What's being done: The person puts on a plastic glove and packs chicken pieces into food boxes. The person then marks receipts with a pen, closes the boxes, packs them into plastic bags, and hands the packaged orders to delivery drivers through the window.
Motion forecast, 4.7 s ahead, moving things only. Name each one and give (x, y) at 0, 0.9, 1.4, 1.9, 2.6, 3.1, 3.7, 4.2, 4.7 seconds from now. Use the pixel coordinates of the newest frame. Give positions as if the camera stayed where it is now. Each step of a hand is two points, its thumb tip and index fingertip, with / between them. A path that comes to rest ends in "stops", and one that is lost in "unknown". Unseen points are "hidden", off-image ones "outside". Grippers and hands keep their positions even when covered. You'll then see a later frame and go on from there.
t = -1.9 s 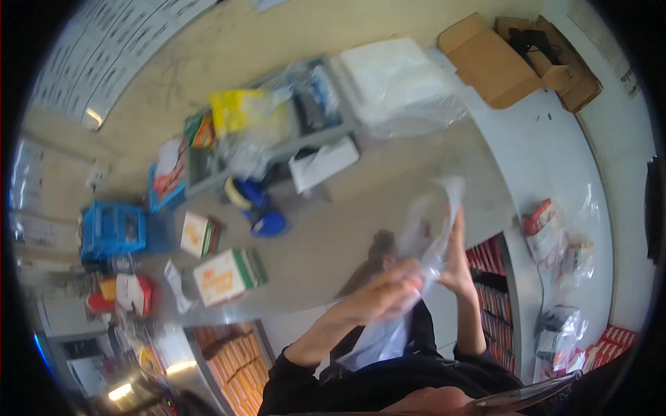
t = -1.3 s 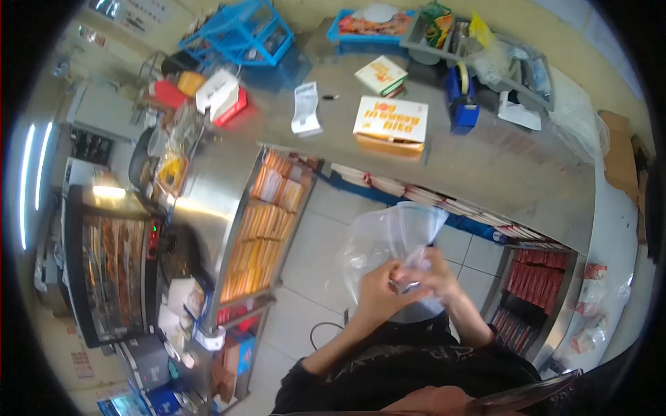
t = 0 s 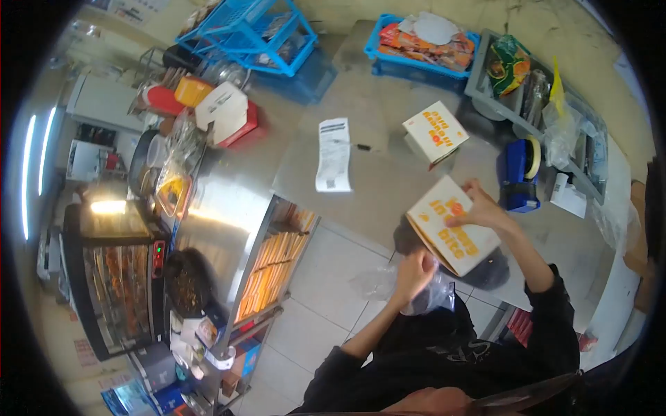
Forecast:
clear plastic bag: (416, 289) (425, 272) (430, 232) (438, 216) (422, 223) (446, 222) stops
large white food box with orange lettering: (454, 225) (403, 280) (424, 201) (395, 183) hidden hidden hidden hidden hidden
small white food box with orange lettering: (435, 132) (435, 132) (435, 132) (436, 133) (420, 209) (416, 200) (415, 208) stops
left hand: (431, 260)/(422, 258) (364, 338)/(367, 312) (421, 274)/(413, 260) (370, 222)/(350, 204) (369, 239)/(401, 182) (424, 235)/(448, 210) (364, 163)/(370, 121) (542, 92)/(541, 79) (539, 86)/(531, 83)
right hand: (451, 229)/(462, 193) (430, 286)/(411, 268) (450, 237)/(435, 234) (440, 126)/(456, 120) (419, 196)/(443, 177) (574, 147)/(567, 139) (554, 78)/(559, 81) (549, 86)/(553, 83) (543, 88)/(548, 79)

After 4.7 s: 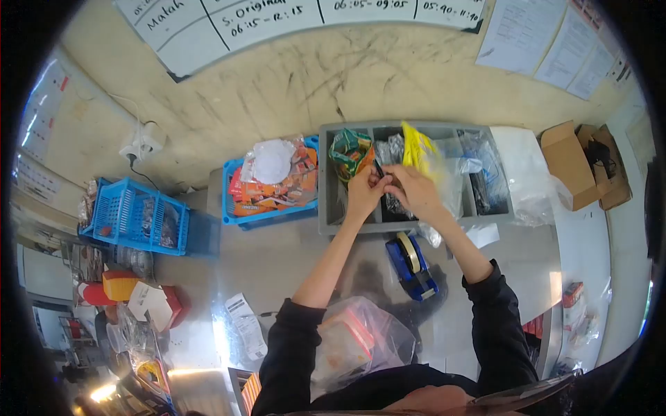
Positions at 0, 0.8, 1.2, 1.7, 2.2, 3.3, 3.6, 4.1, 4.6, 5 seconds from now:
clear plastic bag: (362, 338) (362, 338) (360, 338) (341, 358) (354, 324) (355, 312) (361, 316) (365, 326) (376, 337) (349, 338)
short printed receipt: (246, 326) (246, 326) (246, 326) (245, 323) (293, 415) (344, 375) (347, 364) (324, 389) (346, 358) (339, 374)
black plastic spoon: (380, 173) (346, 319) (327, 382) (304, 388) (304, 388) (304, 388) (304, 388) (304, 388) hidden hidden
left hand: (390, 180)/(381, 181) (361, 395)/(310, 368) outside/(261, 405) outside outside/(261, 409) (345, 358)/(316, 340) (349, 351)/(327, 336) (310, 383)/(304, 371) (346, 376)/(333, 358) (334, 380)/(328, 351)
right hand: (393, 186)/(396, 172) (504, 240)/(481, 250) (356, 381)/(338, 367) (242, 296)/(238, 286) outside (328, 347)/(310, 326) (388, 373)/(387, 351) (381, 386)/(390, 376) outside/(317, 414) (279, 402)/(277, 371)

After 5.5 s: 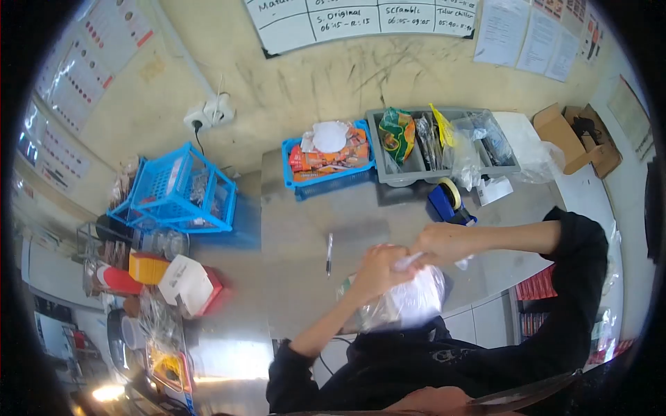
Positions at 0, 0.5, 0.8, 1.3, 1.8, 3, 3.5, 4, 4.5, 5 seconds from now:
clear plastic bag: (401, 293) (401, 200) (409, 192) (405, 220) (419, 240) (420, 232) (417, 232) (416, 232) (440, 256) (609, 282)
short printed receipt: (416, 296) hidden hidden hidden (415, 240) (408, 242) (409, 241) (409, 242) hidden hidden
thin white zip tie: hidden hidden hidden (432, 191) (419, 265) (414, 262) (414, 262) (413, 262) hidden hidden
left hand: (417, 274)/(417, 264) (396, 238)/(391, 227) (407, 246)/(403, 249) (411, 256)/(406, 256) (417, 271)/(413, 273) (414, 269)/(410, 265) (415, 269)/(411, 266) (414, 271)/(412, 267) (426, 268)/(419, 265) (573, 281)/(572, 274)
right hand: (414, 272)/(420, 260) (394, 229)/(398, 225) (389, 156)/(392, 152) (427, 178)/(423, 171) (430, 265)/(428, 262) (424, 263)/(420, 261) (423, 262)/(420, 258) (423, 264)/(420, 260) (417, 272)/(418, 269) (576, 296)/(570, 295)

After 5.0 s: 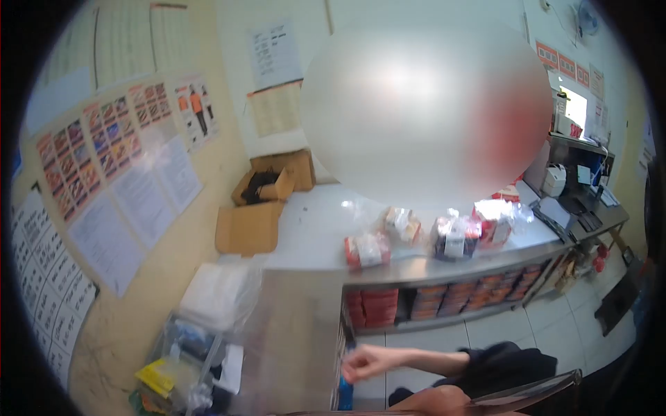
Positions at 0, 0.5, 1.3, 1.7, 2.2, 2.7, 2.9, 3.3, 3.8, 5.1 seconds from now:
clear plastic bag: (354, 328) (432, 161) (446, 111) (446, 109) (436, 104) hidden hidden hidden hidden hidden
bagged single red food box: (366, 250) (366, 250) (366, 250) (366, 250) (366, 250) (371, 247) (369, 248) (368, 252) (365, 260) (365, 231)
left hand: (336, 363)/(331, 356) (426, 155)/(419, 146) (418, 146)/(412, 142) (465, 142)/(465, 141) (468, 175)/(468, 176) (366, 238)/(350, 239) (368, 240)/(351, 239) (368, 246)/(350, 243) (365, 254)/(346, 251) (359, 221)/(351, 225)
right hand: (348, 378)/(346, 379) (459, 174)/(445, 182) (453, 107)/(458, 120) (455, 112)/(462, 128) (456, 132)/(454, 132) (416, 202)/(406, 197) (414, 203)/(405, 197) (413, 198)/(407, 191) (408, 208)/(404, 204) (392, 216)/(390, 201)

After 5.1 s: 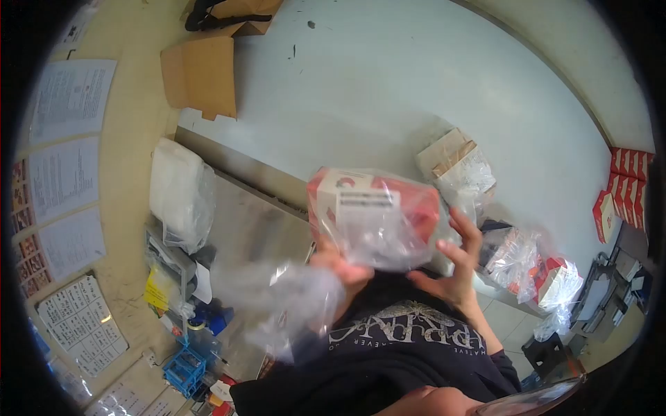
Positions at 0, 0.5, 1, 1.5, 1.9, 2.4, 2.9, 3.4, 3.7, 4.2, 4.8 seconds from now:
bagged single red food box: (373, 216) (366, 234) (398, 180) hidden hidden hidden hidden hidden hidden hidden (398, 178)
bagged stack of red food boxes: (558, 283) (558, 283) (558, 283) (544, 293) (534, 299) (559, 282) hidden hidden hidden hidden (546, 265)
open box of chicken and wrapped rice: hidden hidden hidden hidden hidden hidden outside outside outside outside (276, 382)
left hand: (348, 240)/(336, 221) (312, 297)/(316, 272) (367, 174)/(348, 166) (538, 313)/(552, 299) (528, 326)/(537, 322) (558, 344)/(562, 339) outside outside outside outside outside
right hand: (421, 274)/(449, 241) (396, 273)/(422, 236) (541, 313)/(545, 313) (529, 329)/(532, 334) (521, 333)/(524, 336) (556, 300)/(563, 293) (376, 399)/(382, 401) outside/(332, 415) (334, 415)/(333, 412) outside/(335, 414) (291, 368)/(290, 359)

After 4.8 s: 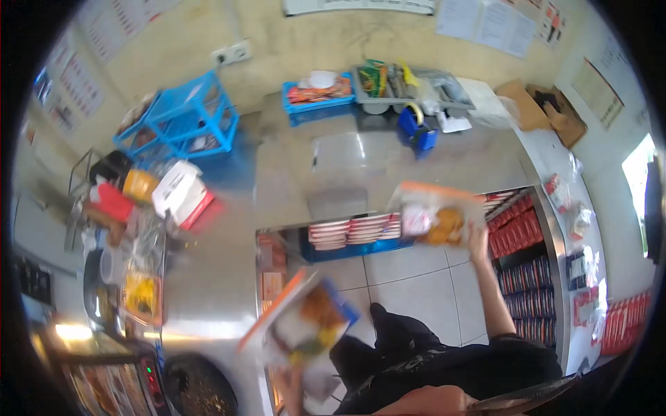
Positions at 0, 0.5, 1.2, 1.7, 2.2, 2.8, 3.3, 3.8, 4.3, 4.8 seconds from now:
open box of chicken, rice and egg: (304, 322) (404, 152) stops
open box of chicken and wrapped rice: (437, 218) (459, 155) stops
printed order receipt: (317, 383) (331, 134) (397, 112) hidden hidden hidden hidden hidden hidden (586, 345)
black and clear pen: (315, 156) (315, 156) (398, 331) outside outside hidden hidden hidden hidden hidden
left hand: (300, 361)/(295, 361) (339, 165)/(324, 139) (399, 168)/(358, 123) unknown
right hand: (469, 224)/(470, 218) (416, 156)/(415, 152) (404, 226)/(402, 213) outside outside unknown

